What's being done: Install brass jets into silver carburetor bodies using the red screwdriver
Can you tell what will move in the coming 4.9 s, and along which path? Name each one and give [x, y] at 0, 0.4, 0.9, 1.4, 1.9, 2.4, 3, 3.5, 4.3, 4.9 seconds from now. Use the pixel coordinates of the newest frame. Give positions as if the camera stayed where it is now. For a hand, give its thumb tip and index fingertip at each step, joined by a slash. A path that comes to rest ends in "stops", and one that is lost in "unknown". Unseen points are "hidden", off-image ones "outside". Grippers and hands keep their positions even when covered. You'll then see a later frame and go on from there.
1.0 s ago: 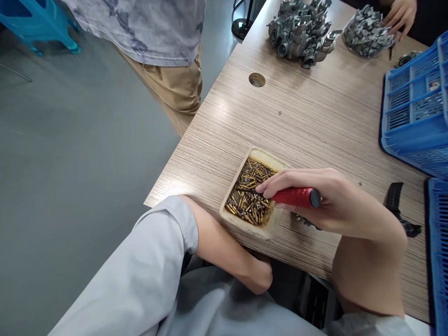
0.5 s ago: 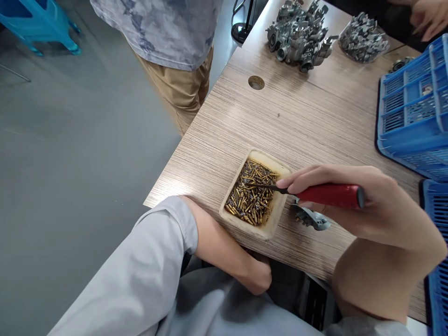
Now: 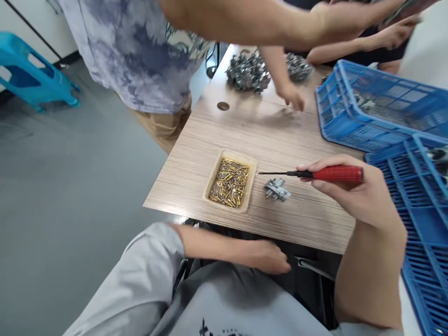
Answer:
red-handled screwdriver: [323, 174] hidden hidden [422, 248] [368, 237] [404, 252] stops
left hand: [289, 276]/[291, 279] [292, 201]/[293, 186] [292, 188]/[290, 189] [279, 183]/[283, 187] [279, 182]/[279, 187] [278, 183]/[279, 187] [277, 184]/[282, 186] [276, 184]/[283, 183] [277, 181]/[266, 184] [277, 180]/[273, 181]
right hand: [307, 184]/[308, 173] [364, 214]/[359, 198] [382, 220]/[378, 204] [315, 201]/[312, 190] [303, 207]/[295, 187] [307, 204]/[299, 188] [283, 197]/[287, 189] stops

